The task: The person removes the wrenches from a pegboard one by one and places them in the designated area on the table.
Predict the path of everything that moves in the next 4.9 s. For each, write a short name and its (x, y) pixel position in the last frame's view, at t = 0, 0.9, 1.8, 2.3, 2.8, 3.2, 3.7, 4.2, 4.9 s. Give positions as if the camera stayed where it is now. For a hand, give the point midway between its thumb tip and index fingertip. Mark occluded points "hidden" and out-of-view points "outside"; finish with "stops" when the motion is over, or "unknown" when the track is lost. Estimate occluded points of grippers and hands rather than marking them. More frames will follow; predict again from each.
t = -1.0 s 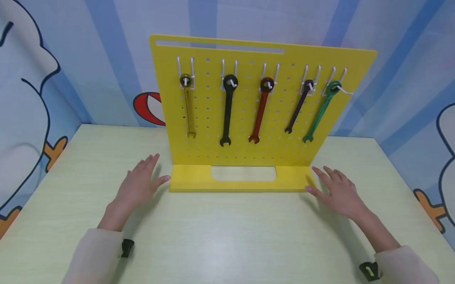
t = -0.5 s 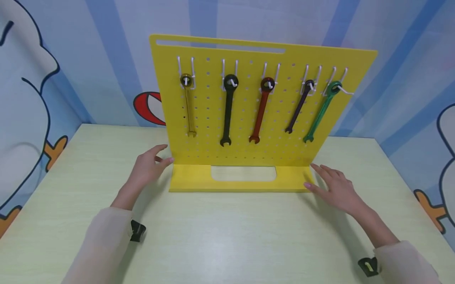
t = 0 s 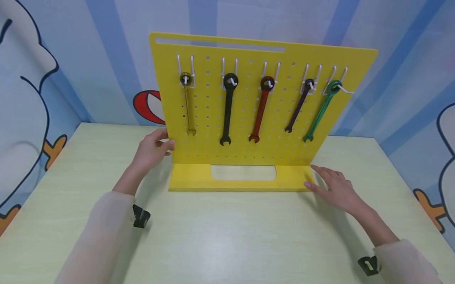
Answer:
green wrench: (321, 112) (321, 112) (321, 112) (322, 113) (324, 116) (325, 118) (329, 121) (336, 124) (336, 131)
left hand: (178, 137) (179, 125) stops
right hand: (302, 172) (301, 153) (315, 116) (315, 115) (316, 118) (318, 119) (322, 120) (327, 124) (328, 132)

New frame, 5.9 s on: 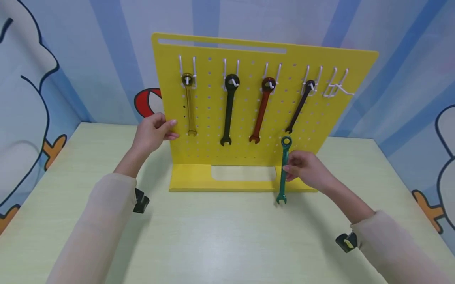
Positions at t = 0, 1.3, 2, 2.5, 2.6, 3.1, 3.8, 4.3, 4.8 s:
green wrench: (284, 170) (239, 196) (215, 208) (205, 219) (204, 221) (199, 228) (197, 229) stops
right hand: (279, 165) (237, 187) (215, 198) (206, 207) (206, 208) (202, 215) stops

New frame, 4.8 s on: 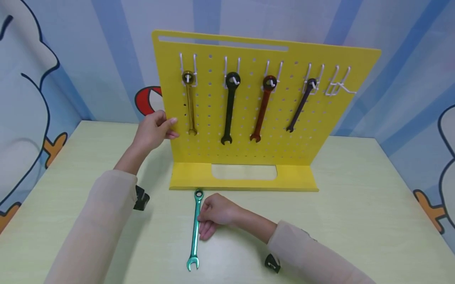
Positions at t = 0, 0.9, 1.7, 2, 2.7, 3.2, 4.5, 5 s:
right hand: (200, 214) (205, 210) (215, 200) (219, 194) (238, 174) (255, 157) (297, 120) (297, 113)

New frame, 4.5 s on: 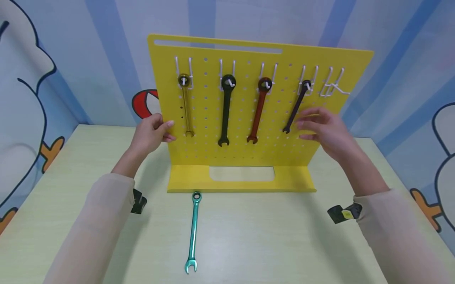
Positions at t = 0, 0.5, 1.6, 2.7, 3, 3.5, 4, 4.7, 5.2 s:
purple wrench: (296, 107) (296, 107) (296, 113) (302, 118) (302, 119) (302, 120) (302, 120) (293, 131) (279, 146)
right hand: (293, 121) (293, 114) (289, 118) (292, 123) (292, 124) (293, 126) (293, 126) (284, 137) (274, 148)

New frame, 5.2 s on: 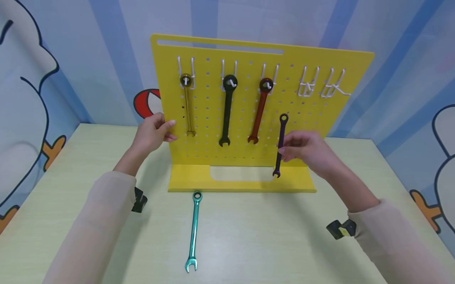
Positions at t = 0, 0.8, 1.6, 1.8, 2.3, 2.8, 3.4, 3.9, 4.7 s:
purple wrench: (280, 146) (264, 162) (251, 176) (248, 178) (240, 188) (231, 198) (223, 211) (219, 217) (216, 221)
right hand: (275, 149) (260, 164) (248, 175) (246, 178) (238, 185) (230, 195) (223, 207) (219, 212) (217, 215)

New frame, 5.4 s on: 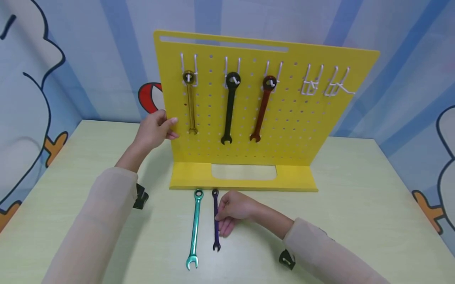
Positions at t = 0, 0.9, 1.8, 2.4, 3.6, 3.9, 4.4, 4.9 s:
right hand: (217, 213) (217, 214) (220, 208) (223, 200) (244, 149) (252, 137) (265, 121) (266, 117)

